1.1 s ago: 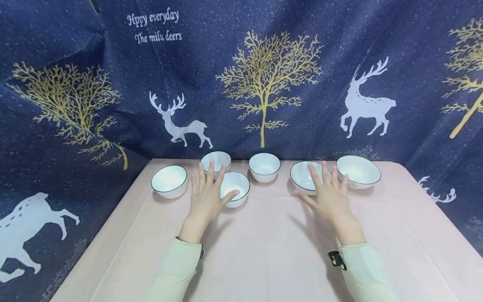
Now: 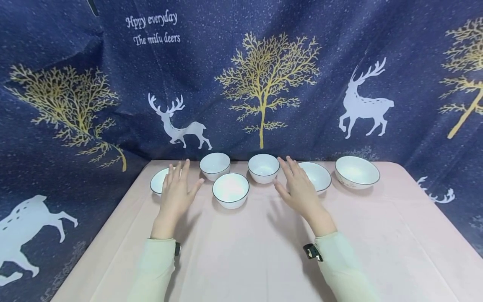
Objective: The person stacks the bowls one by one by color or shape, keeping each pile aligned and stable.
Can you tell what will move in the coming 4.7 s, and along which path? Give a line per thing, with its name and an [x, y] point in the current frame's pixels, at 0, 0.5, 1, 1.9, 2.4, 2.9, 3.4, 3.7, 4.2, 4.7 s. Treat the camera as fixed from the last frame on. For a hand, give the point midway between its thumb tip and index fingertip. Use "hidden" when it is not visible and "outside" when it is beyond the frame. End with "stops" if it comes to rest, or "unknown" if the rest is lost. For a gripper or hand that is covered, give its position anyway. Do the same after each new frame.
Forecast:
small white bowl with dark rim: [160, 182] [160, 182] [160, 182] [160, 182] [160, 182] [170, 181] stops
left hand: [193, 170] [176, 170] [161, 168] [150, 173] [150, 178] [150, 181] stops
right hand: [276, 170] [259, 170] [247, 171] [244, 174] [243, 177] [244, 182] stops

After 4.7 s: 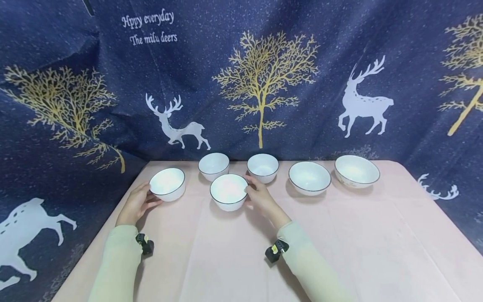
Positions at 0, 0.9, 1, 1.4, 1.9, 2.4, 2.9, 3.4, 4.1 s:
small white bowl with dark rim: [229, 192] [228, 198] [228, 198] [228, 203] stops
right hand: [245, 182] [245, 188] [245, 188] [245, 193] [244, 198] [246, 197] [244, 197] [240, 200] [240, 202]

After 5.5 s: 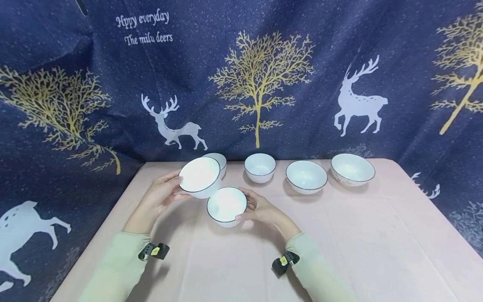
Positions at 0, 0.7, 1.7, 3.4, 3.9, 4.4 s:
small white bowl with dark rim: [227, 206] [227, 209] [227, 217] hidden hidden [226, 220]
small white bowl with dark rim: [200, 177] [220, 184] [227, 195] [226, 201] stops
left hand: [181, 175] [200, 181] [208, 187] [210, 193] stops

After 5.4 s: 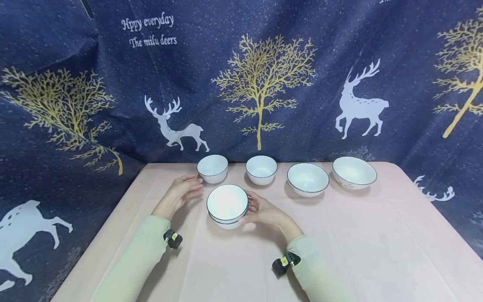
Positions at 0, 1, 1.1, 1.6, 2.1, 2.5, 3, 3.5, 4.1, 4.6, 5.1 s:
left hand: [197, 179] [197, 172] [197, 171] [199, 170] [199, 171] [200, 170] [199, 169] [199, 168] [200, 168] [199, 169] [199, 175]

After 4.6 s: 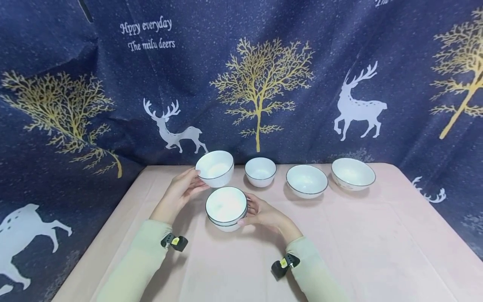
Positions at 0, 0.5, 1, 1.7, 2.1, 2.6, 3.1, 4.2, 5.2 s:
small white bowl with dark rim: [215, 168] [216, 174] [217, 180] [220, 186] [220, 188] [221, 191] [225, 197] [227, 200] [226, 201]
left hand: [198, 171] [198, 177] [198, 183] [200, 188] [200, 188] [202, 191] [205, 192] stops

